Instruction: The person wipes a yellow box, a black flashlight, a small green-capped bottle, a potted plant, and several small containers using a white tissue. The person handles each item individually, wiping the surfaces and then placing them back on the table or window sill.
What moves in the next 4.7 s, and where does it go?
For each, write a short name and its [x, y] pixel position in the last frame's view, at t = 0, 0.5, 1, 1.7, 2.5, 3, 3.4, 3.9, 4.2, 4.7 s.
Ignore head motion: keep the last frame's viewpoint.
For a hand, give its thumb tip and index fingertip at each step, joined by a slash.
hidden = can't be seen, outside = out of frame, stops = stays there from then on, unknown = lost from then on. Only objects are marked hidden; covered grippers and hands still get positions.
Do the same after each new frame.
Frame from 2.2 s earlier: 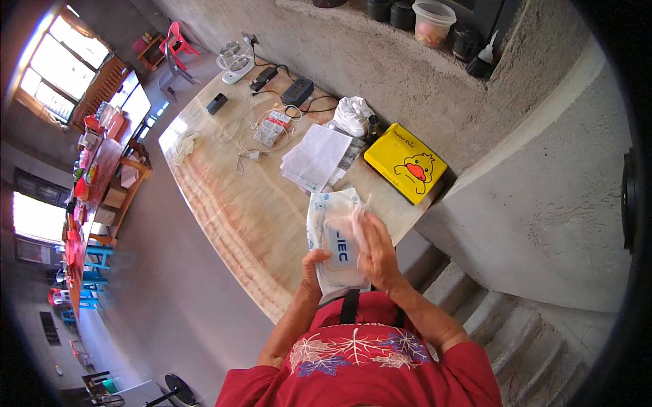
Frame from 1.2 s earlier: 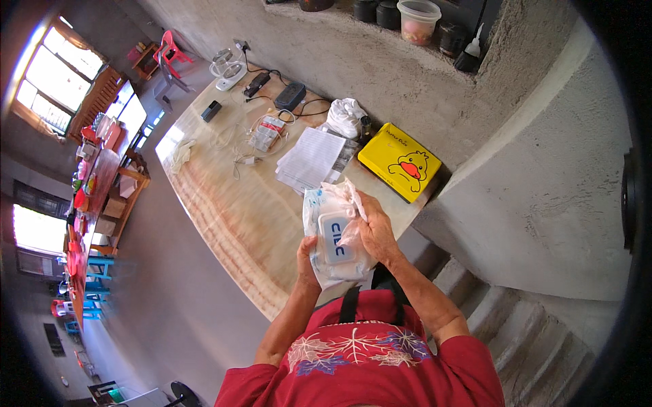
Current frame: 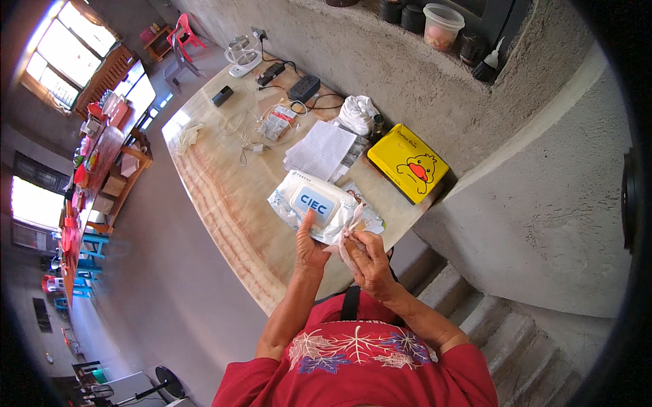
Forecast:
white CIEC wet wipes pack: [314, 206] [319, 208] [324, 205] [342, 244] [342, 243] [326, 223] [329, 224] [321, 233] [342, 224] [342, 220]
white tissue: [347, 240] [344, 238] [346, 234] [334, 205] [350, 190] [365, 260] [338, 226] [369, 246] [378, 258] [391, 261]
left hand: [311, 211]/[319, 202] [315, 213]/[328, 205] [318, 213]/[331, 204] [328, 225]/[349, 218] [315, 230]/[340, 224] [298, 218]/[325, 210] [312, 219]/[335, 212] [318, 241]/[321, 234] [334, 232]/[340, 228] [338, 231]/[334, 228]
right hand: [349, 256]/[346, 238] [352, 255]/[345, 234] [356, 241]/[351, 227] [343, 214]/[334, 197] [358, 196]/[356, 178] [367, 252]/[362, 255] [348, 227]/[344, 208] [369, 249]/[369, 234] [362, 245]/[358, 242] [389, 261]/[385, 259]

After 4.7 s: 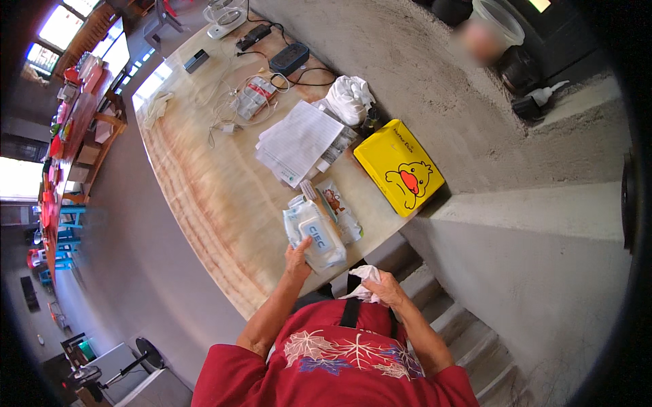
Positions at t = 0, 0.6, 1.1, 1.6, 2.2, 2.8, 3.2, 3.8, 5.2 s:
white CIEC wet wipes pack: [315, 237] [282, 234] stops
white tissue: [364, 283] [400, 247] [406, 238] [410, 229] [414, 228] [416, 237] [417, 200] [310, 206] [313, 273]
yellow duck box: [398, 168] [398, 168] [398, 168] [398, 168] [397, 168] [399, 174] [395, 191] [358, 234] [321, 275]
left hand: [311, 239]/[306, 232] [280, 241]/[268, 240] [269, 246]/[254, 247] [380, 177]/[369, 182] [384, 174]/[369, 182] [391, 184]/[380, 183] [373, 205]/[368, 198] [331, 249]/[320, 229] [296, 278]/[295, 253]
right hand: [362, 283]/[358, 278] [402, 238]/[398, 234] [409, 227]/[408, 223] [411, 219]/[410, 215] [416, 217]/[414, 214] [417, 226]/[418, 220] [415, 209]/[423, 189] [311, 224]/[302, 199] [325, 276]/[317, 254]

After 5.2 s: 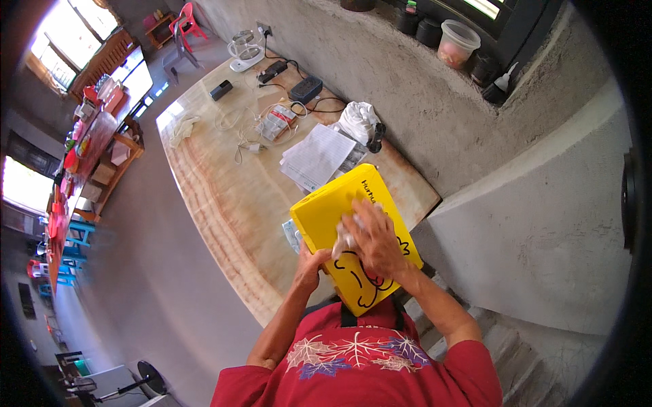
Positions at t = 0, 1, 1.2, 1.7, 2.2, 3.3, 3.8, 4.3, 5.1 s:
white tissue: [344, 238] [377, 199] [389, 247] [365, 223] [338, 280] [377, 192] [369, 272] [359, 230] [385, 249]
yellow duck box: [352, 236] [366, 245] [355, 244] [362, 246] [356, 242] [346, 248] [336, 250] [333, 245] [348, 209]
left hand: [327, 252]/[324, 235] [333, 257]/[331, 237] [324, 259]/[324, 241] [330, 256]/[330, 238] [320, 252]/[325, 240] [288, 246]/[308, 230] [288, 242]/[309, 227] [283, 245]/[301, 230] [294, 218]/[313, 197]
right hand: [354, 242]/[348, 219] [390, 214]/[389, 188] [400, 260]/[401, 237] [373, 234]/[371, 214] [347, 304]/[335, 295] [384, 205]/[378, 187] [369, 314]/[357, 296] [366, 247]/[355, 219] [381, 256]/[392, 242]

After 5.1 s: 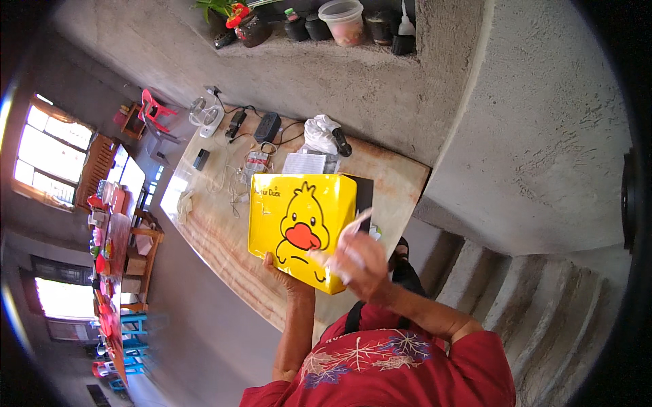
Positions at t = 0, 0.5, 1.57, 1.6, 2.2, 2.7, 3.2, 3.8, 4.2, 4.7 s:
white tissue: [343, 254] [350, 183] [358, 221] [358, 214] [378, 201] [371, 214] [345, 235] [356, 187] [363, 223] [381, 232]
yellow duck box: [306, 229] [302, 215] [329, 232] [329, 235] [372, 250] [381, 251] [379, 257] [337, 255] [317, 262] [311, 263]
left hand: [266, 254]/[281, 229] [267, 252]/[284, 225] [314, 256]/[302, 243] [319, 257]/[304, 243] [368, 288]/[332, 251] [378, 286]/[344, 249] [372, 289]/[340, 251] [314, 293]/[306, 265] [274, 286]/[285, 262] [280, 280]/[286, 261]
right hand: [346, 262]/[344, 247] [350, 207]/[350, 183] [367, 222]/[357, 205] [369, 219]/[359, 201] [382, 193]/[376, 189] [380, 206]/[375, 203] [359, 231]/[341, 224] [361, 197]/[351, 191] [370, 215]/[369, 218] [382, 225]/[378, 230]

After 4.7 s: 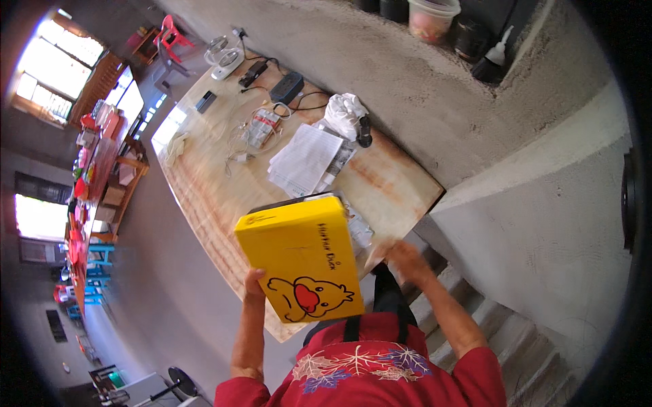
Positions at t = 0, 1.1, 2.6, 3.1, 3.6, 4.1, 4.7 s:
white tissue: [383, 250] [422, 214] [322, 283] [286, 222] [262, 259] [297, 261] [251, 217]
yellow duck box: [300, 259] [340, 231] [296, 276] [268, 295] [252, 298] [253, 310] [262, 313]
left hand: [263, 272]/[273, 249] [274, 270]/[271, 256] [253, 281]/[273, 262] [255, 285]/[277, 270] [258, 286]/[278, 271] [264, 281]/[283, 266] [267, 278]/[287, 261]
right hand: [386, 245]/[379, 247] [391, 243]/[413, 203] [335, 295]/[318, 281] [296, 234]/[289, 215] [282, 261]/[267, 229] [306, 280]/[298, 267] [263, 238]/[254, 196]

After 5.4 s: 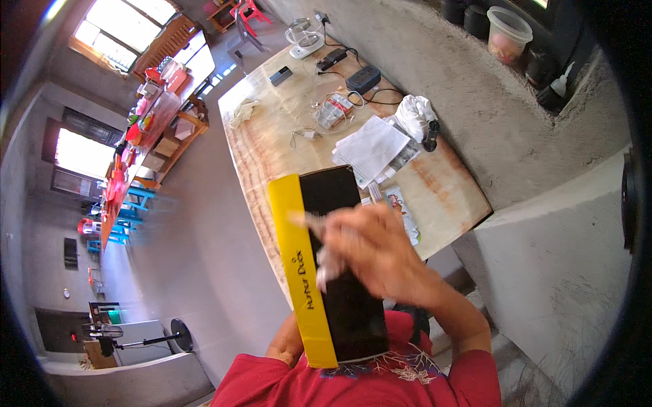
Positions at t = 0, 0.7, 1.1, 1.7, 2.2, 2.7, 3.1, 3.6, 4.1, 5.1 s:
white tissue: [328, 254] [372, 281] [359, 234] [429, 299] [443, 264] [463, 249] [468, 247] [470, 255] [469, 238] [339, 233]
yellow duck box: [326, 267] [336, 244] [347, 250] [369, 241] [434, 199] [452, 189] [461, 187] stops
black flashlight: [431, 135] [431, 135] [431, 135] [431, 135] [431, 135] [431, 135] [431, 135] [432, 137] [423, 134] [336, 235]
left hand: [321, 246]/[344, 234] [304, 246]/[323, 234] [314, 247]/[332, 234] [339, 238]/[351, 232] [421, 205]/[411, 206] [442, 191]/[433, 194] [445, 190]/[441, 194] [436, 148]/[423, 133] [429, 139]/[422, 134] [339, 221]/[341, 215]
right hand: [349, 254]/[333, 235] [401, 289]/[379, 280] [368, 258]/[363, 226] [431, 294]/[432, 281] [450, 268]/[449, 250] [469, 257]/[467, 238] [475, 250]/[471, 234] [477, 258]/[474, 243] [477, 241]/[474, 224] outside/[87, 397]

